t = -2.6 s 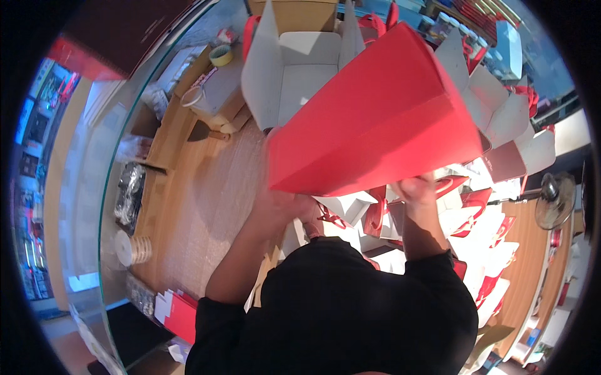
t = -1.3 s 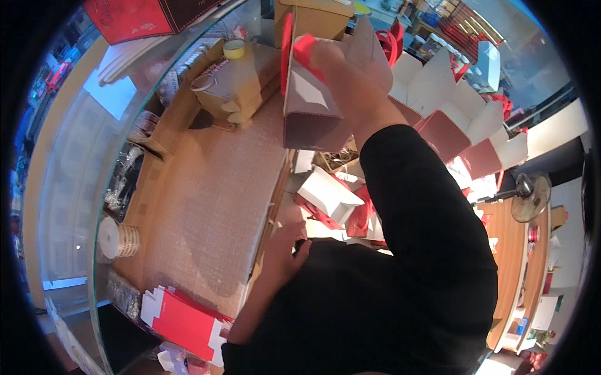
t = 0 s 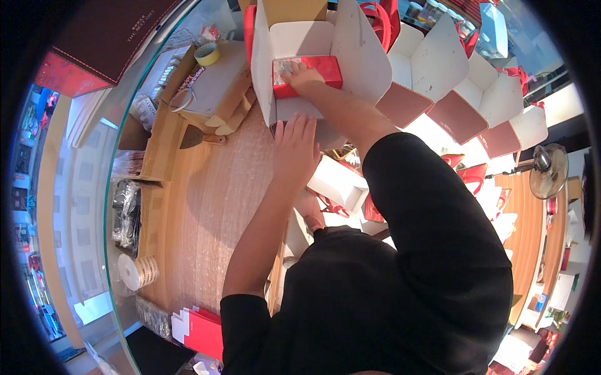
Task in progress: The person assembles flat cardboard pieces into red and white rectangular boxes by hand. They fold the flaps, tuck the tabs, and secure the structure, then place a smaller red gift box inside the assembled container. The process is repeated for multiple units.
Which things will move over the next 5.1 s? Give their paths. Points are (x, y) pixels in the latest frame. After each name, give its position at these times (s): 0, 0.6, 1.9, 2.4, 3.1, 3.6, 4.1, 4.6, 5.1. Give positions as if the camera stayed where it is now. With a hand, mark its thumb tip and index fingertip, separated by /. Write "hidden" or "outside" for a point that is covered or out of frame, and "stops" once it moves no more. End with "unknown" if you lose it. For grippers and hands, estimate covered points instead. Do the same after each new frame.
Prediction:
assembled small red box: (308, 75) (307, 61) (305, 82) stops
red folding carton with white flaps: (206, 333) (206, 333) (214, 329) (212, 318) (211, 319) (211, 328) (208, 331) (207, 313) (202, 321)
left hand: (317, 144)/(313, 118) (319, 145)/(316, 120) (231, 346)/(221, 351) (231, 344)/(218, 350) (230, 340)/(220, 346) (229, 345)/(219, 350) (208, 346)/(187, 352) (195, 317)/(187, 320) (194, 344)/(171, 346)
right hand: (295, 82)/(287, 74) (296, 64)/(292, 58) (226, 317)/(223, 304) (220, 290)/(219, 288) (224, 303)/(221, 302) (220, 314)/(219, 314) (231, 282)/(226, 283) (233, 276)/(225, 268) (212, 294)/(196, 278)

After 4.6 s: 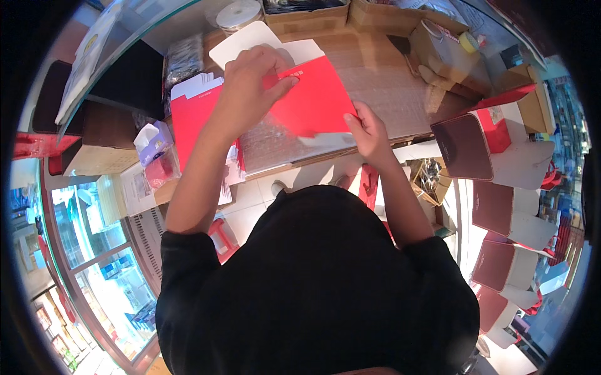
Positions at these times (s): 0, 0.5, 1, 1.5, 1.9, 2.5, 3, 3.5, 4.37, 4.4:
red folding carton with white flaps: (299, 97) (301, 91) (299, 104) (310, 110) (309, 110) (293, 91) (276, 104) (282, 126) (304, 131) (304, 131)
left hand: (290, 82)/(279, 73) (263, 85)/(230, 59) (277, 103)/(252, 75) (306, 101)/(304, 64) (305, 104)/(296, 88) (283, 96)/(273, 90) (264, 95)/(208, 54) (222, 85)/(204, 72) (286, 136)/(266, 95) (287, 140)/(266, 96)
right hand: (346, 115)/(344, 105) (338, 95)/(342, 74) (330, 113)/(334, 87) (328, 120)/(326, 105) (326, 118)/(336, 83) (303, 102)/(340, 57) (285, 128)/(289, 72) (312, 101)/(316, 75) (336, 127)/(381, 44) (336, 129)/(382, 44)

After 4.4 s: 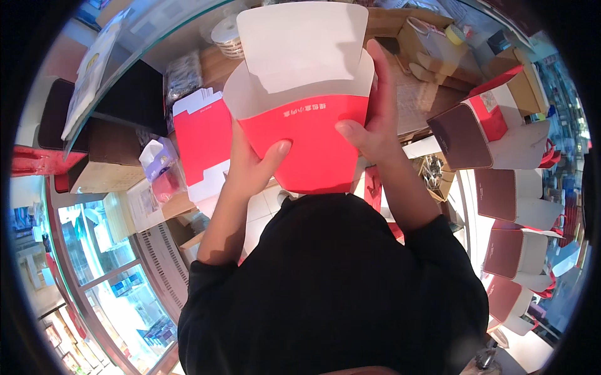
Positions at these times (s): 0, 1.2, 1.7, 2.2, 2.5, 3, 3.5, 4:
red folding carton with white flaps: (305, 127) (312, 138) (300, 136) (300, 135) (297, 141) (285, 148) (288, 153) (277, 142)
left hand: (289, 141)/(267, 103) (295, 151)/(256, 89) (272, 152)/(241, 92) (277, 143)/(237, 87) (269, 147)/(233, 89) (259, 154)/(225, 96) (268, 160)/(240, 96) (254, 143)/(217, 89)
right hand: (334, 126)/(369, 44) (348, 141)/(377, 51) (328, 140)/(325, 82) (326, 151)/(317, 84) (329, 164)/(316, 84) (326, 179)/(307, 105) (360, 176)/(357, 136) (327, 161)/(326, 109)

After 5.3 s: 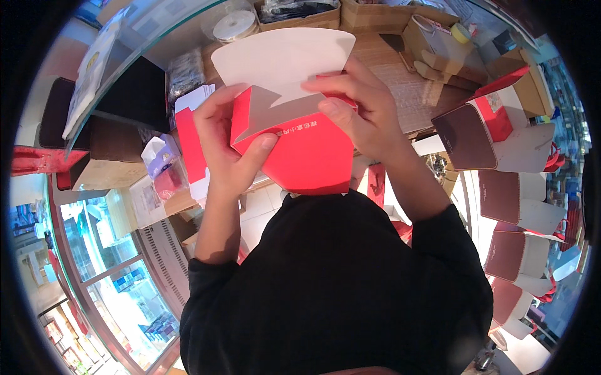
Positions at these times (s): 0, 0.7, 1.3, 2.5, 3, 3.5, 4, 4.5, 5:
red folding carton with white flaps: (297, 136) (301, 145) (302, 148) (307, 129) (310, 97) (310, 111) (303, 112) (295, 104) (293, 102)
left hand: (279, 135)/(233, 87) (289, 144)/(231, 99) (287, 146)/(253, 120) (297, 135)/(272, 78) (331, 135)/(282, 68) (317, 151)/(277, 76) (316, 155)/(269, 81) (314, 140)/(263, 73) (309, 140)/(258, 66)
right hand: (318, 111)/(313, 82) (325, 123)/(333, 66) (333, 128)/(339, 95) (323, 130)/(316, 85) (332, 89)/(334, 69) (328, 90)/(312, 48) (317, 101)/(300, 57) (302, 93)/(293, 59) (309, 99)/(294, 68)

